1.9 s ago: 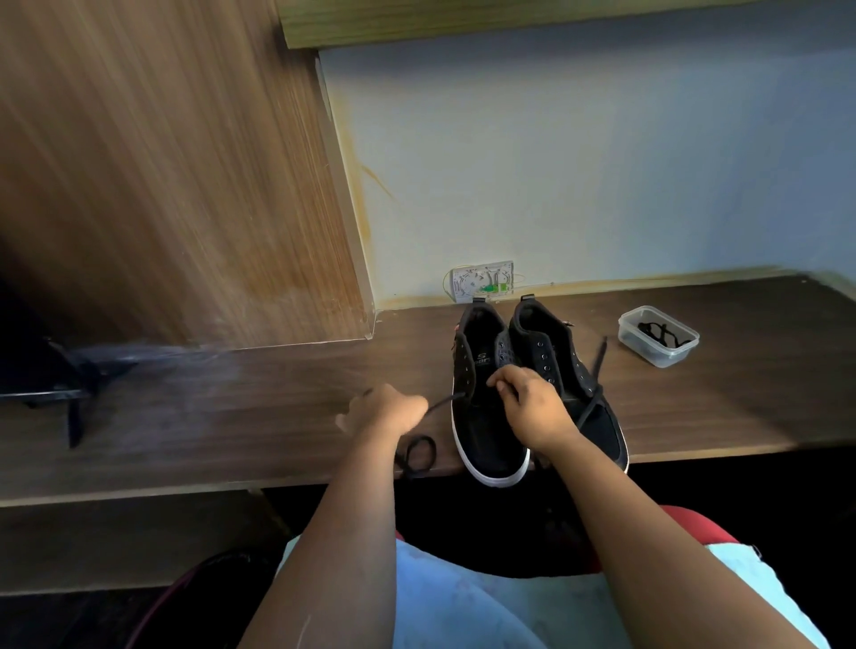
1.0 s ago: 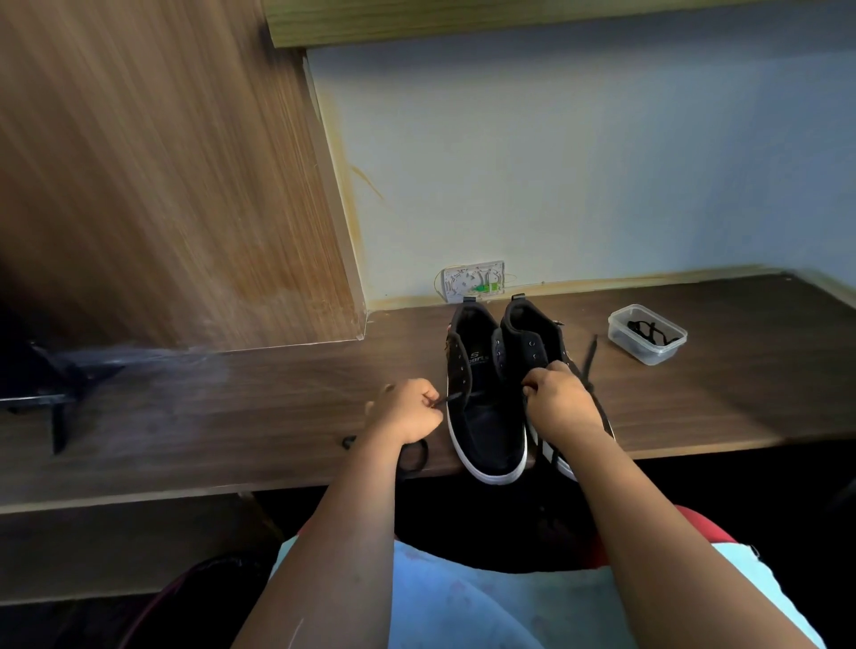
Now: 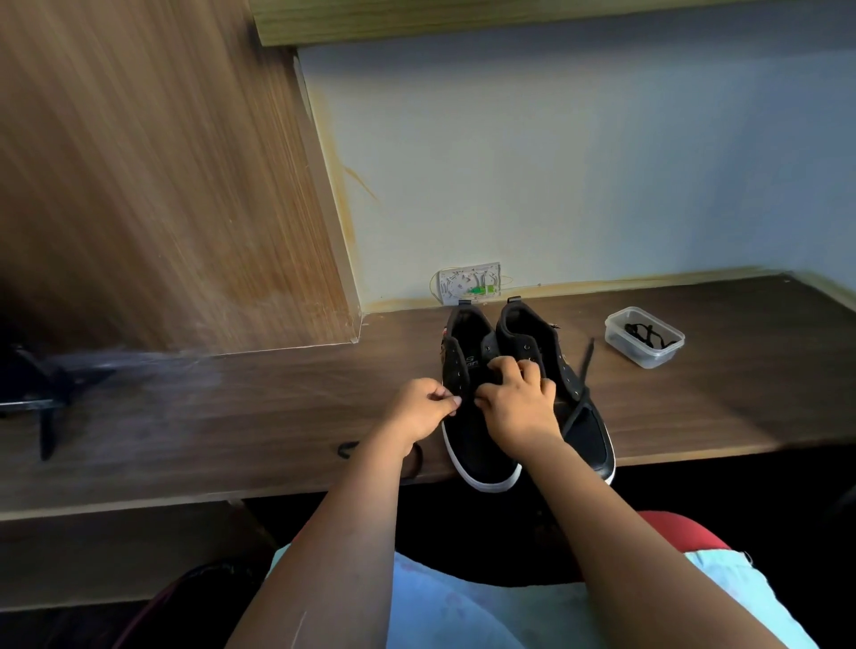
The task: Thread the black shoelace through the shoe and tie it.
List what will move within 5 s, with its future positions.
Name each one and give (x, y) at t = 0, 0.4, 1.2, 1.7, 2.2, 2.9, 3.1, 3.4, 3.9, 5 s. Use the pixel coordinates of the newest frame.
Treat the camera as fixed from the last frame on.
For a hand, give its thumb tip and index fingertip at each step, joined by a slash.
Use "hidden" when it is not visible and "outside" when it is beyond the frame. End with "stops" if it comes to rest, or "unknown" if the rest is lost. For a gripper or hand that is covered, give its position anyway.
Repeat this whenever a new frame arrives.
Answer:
black shoelace: (463, 403) (462, 401) (459, 399) (460, 400) (460, 401) (428, 376) (455, 363) (452, 379) (462, 368) (410, 402)
left hand: (458, 400)/(454, 410) (455, 400)/(462, 395) (456, 379)/(449, 407) (447, 392)/(443, 406) (437, 399)/(439, 417) (428, 350)/(434, 364) (444, 352)/(452, 370) (450, 356)/(458, 374) (452, 355)/(459, 373) (295, 265)/(290, 243)
right hand: (475, 397)/(477, 396) (470, 398)/(470, 397) (522, 379)/(496, 362) (519, 388)/(514, 391) (525, 378)/(528, 385) (457, 384)/(466, 353) (473, 366)/(476, 371) (455, 376)/(458, 354) (476, 370)/(482, 374) (523, 376)/(507, 368)

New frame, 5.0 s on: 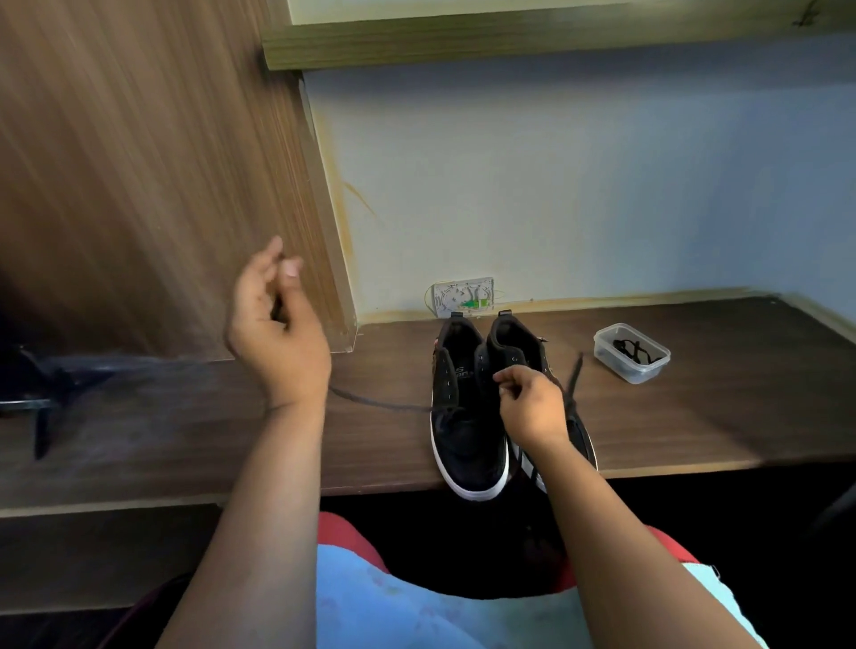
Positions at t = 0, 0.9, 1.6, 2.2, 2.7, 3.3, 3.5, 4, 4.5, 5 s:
black sneaker with white sole: (465, 411) (471, 410) (471, 411) (448, 410) (461, 412) stops
black shoelace: (395, 405) (485, 421) (481, 424) (450, 426) (434, 403) (460, 383) (445, 378) (440, 395) (443, 390) (464, 391)
left hand: (289, 271)/(286, 251) (462, 385)/(470, 379) (466, 388)/(473, 390) (439, 387)/(450, 394) (313, 335)/(316, 335) (430, 349)/(440, 351) (351, 340)/(357, 342) (484, 400)/(482, 394) (480, 378)/(477, 386) (439, 380)/(456, 367)
right hand: (509, 386)/(494, 378) (512, 396)/(491, 384) (500, 390)/(491, 387) (475, 389)/(469, 390) (507, 378)/(488, 377) (520, 382)/(492, 378) (519, 385)/(489, 380) (516, 388)/(491, 366) (509, 391)/(484, 370) (499, 411)/(495, 384)

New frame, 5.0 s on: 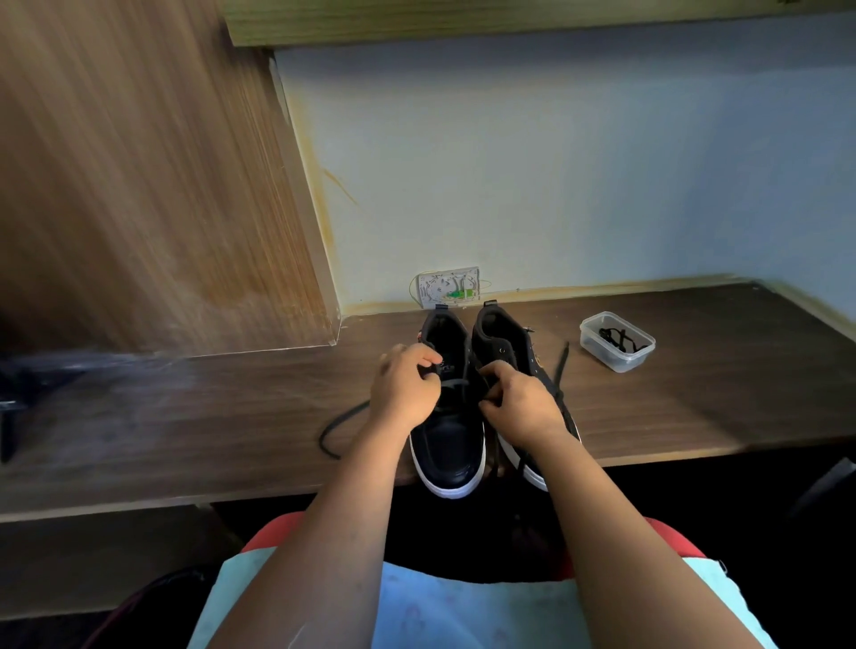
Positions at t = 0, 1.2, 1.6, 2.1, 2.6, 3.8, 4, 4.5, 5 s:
black shoelace: (449, 384) (482, 373) (440, 369) (433, 362) (420, 398) stops
left hand: (423, 373)/(440, 359) (507, 376)/(503, 373) (393, 353)/(394, 355) (393, 308)/(403, 316) (359, 349)/(353, 342) (407, 392)/(408, 401) (408, 386)/(407, 398) stops
right hand: (485, 404)/(481, 376) (499, 332)/(500, 362) (559, 322)/(546, 350) (485, 344)/(496, 372) (448, 345)/(457, 363) (432, 385)/(434, 377) (433, 386)/(435, 378) (430, 383)/(431, 376) (424, 391)/(433, 377)

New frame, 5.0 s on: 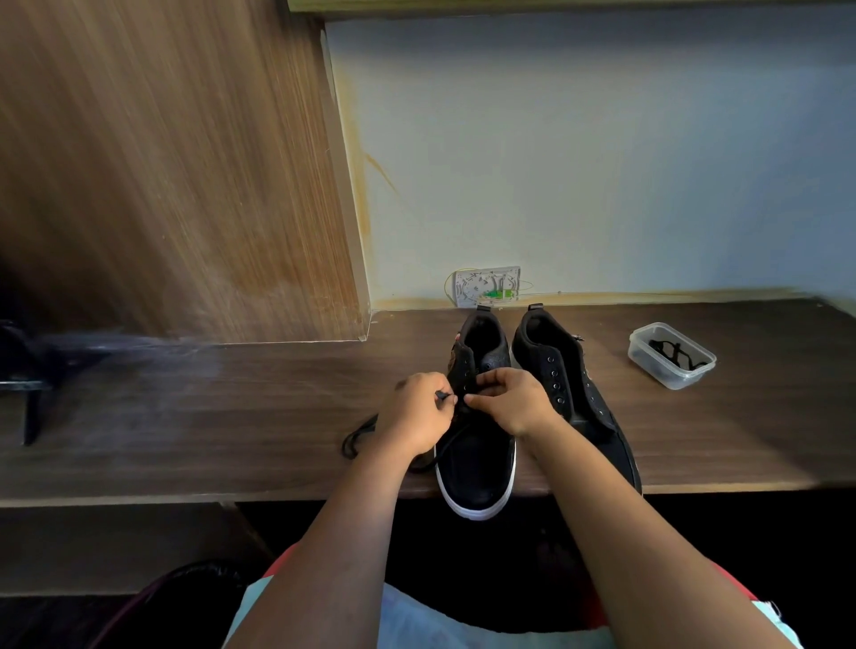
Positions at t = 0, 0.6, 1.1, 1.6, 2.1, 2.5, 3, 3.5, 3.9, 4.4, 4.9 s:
black sneaker with white sole: (476, 418) (476, 417) (476, 417) (477, 417) (477, 416) (477, 417) (505, 414) (511, 414) (467, 416) stops
black shoelace: (460, 407) (460, 408) (461, 407) (461, 407) (463, 399) (465, 405) (487, 407) (510, 400) (486, 400) (467, 408) (472, 409)
left hand: (452, 394)/(452, 403) (451, 391)/(450, 399) (453, 390)/(450, 397) (452, 390)/(449, 395) (452, 393)/(451, 399) (457, 393)/(451, 398) (442, 396)/(449, 411) (485, 362)/(470, 380) (431, 366)/(429, 383) (433, 372)/(435, 382) (444, 368)/(438, 384)
right hand: (465, 398)/(474, 383) (465, 404)/(472, 383) (467, 404)/(472, 386) (465, 403)/(470, 386) (481, 393)/(468, 385) (473, 400)/(473, 379) (569, 354)/(563, 339) (559, 355)/(544, 340) (677, 348)/(672, 319) (495, 366)/(486, 369) (538, 353)/(548, 339)

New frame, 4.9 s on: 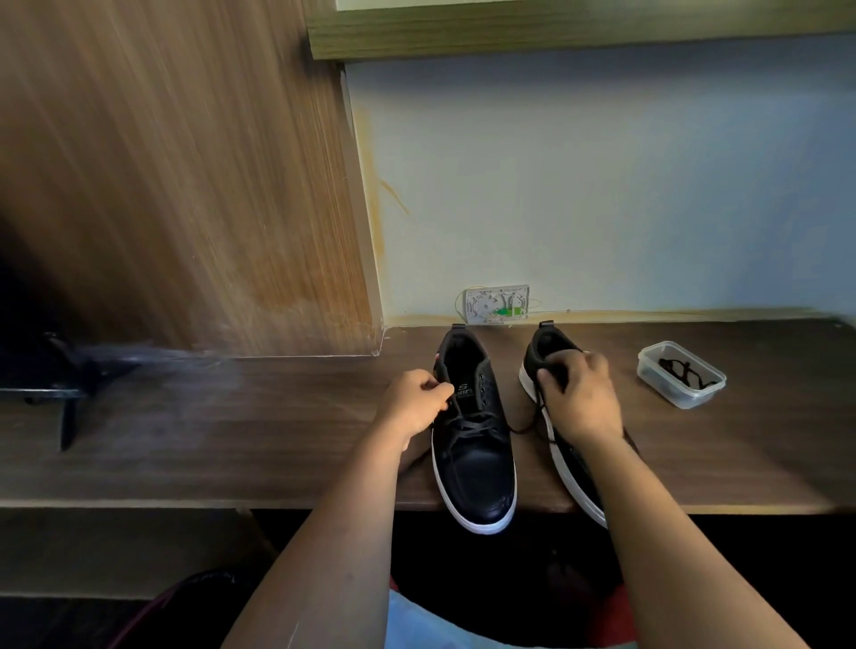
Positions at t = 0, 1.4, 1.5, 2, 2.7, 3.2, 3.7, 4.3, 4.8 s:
black shoelace: (479, 424) (488, 418) (489, 419) (488, 413) (474, 416) (472, 415) (471, 406) (487, 402) (484, 385)
left hand: (451, 383)/(445, 398) (474, 439)/(470, 417) (481, 447)/(480, 423) (466, 411)/(473, 397) (425, 398)/(429, 408) (408, 393)/(409, 401) (404, 377)/(400, 405) (466, 390)/(452, 398) (460, 330)/(457, 356)
right hand: (543, 369)/(554, 356) (501, 353)/(495, 355) (504, 353)/(499, 353) (512, 353)/(508, 349) (512, 375)/(514, 377) (541, 357)/(537, 366) (542, 363)/(539, 367) (561, 340)/(558, 326) (547, 352)/(540, 334)

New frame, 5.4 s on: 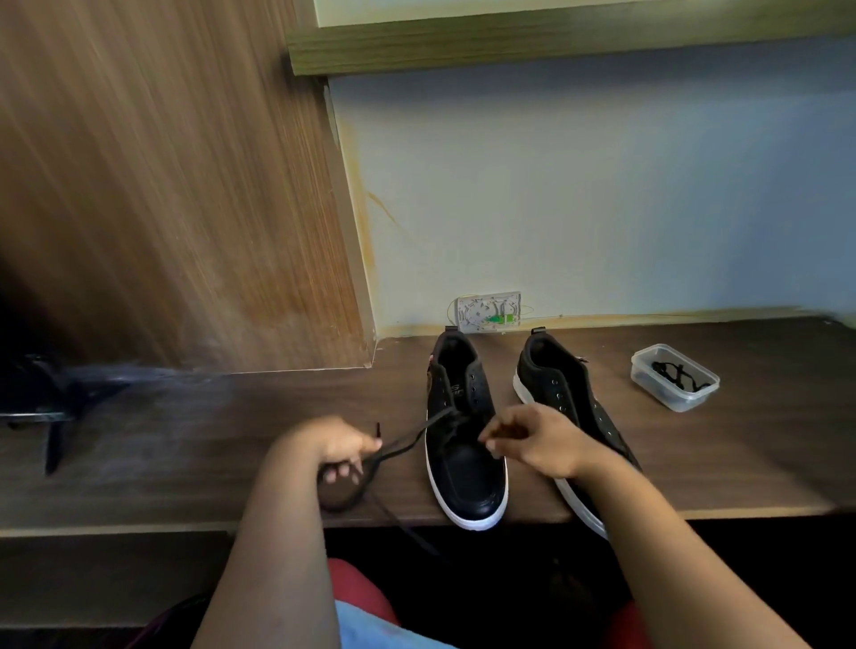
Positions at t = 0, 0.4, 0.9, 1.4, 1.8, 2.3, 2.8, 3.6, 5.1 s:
black shoelace: (425, 428) (454, 431) (456, 426) (453, 429) (454, 427) (457, 425) (462, 431) (497, 424) (460, 427)
left hand: (385, 438)/(364, 473) (452, 409)/(447, 410) (447, 407)/(443, 420) (450, 419)/(443, 425) (452, 421)/(446, 424) (447, 418)/(446, 420) (451, 430)/(446, 424) (445, 431)/(439, 425) (449, 432)/(449, 430)
right hand: (489, 446)/(483, 444) (469, 426)/(471, 420) (479, 421)/(468, 417) (463, 428)/(461, 421) (463, 417)/(467, 424) (460, 404)/(463, 419) (466, 409)/(470, 426) (586, 321)/(594, 357) (479, 430)/(477, 417)

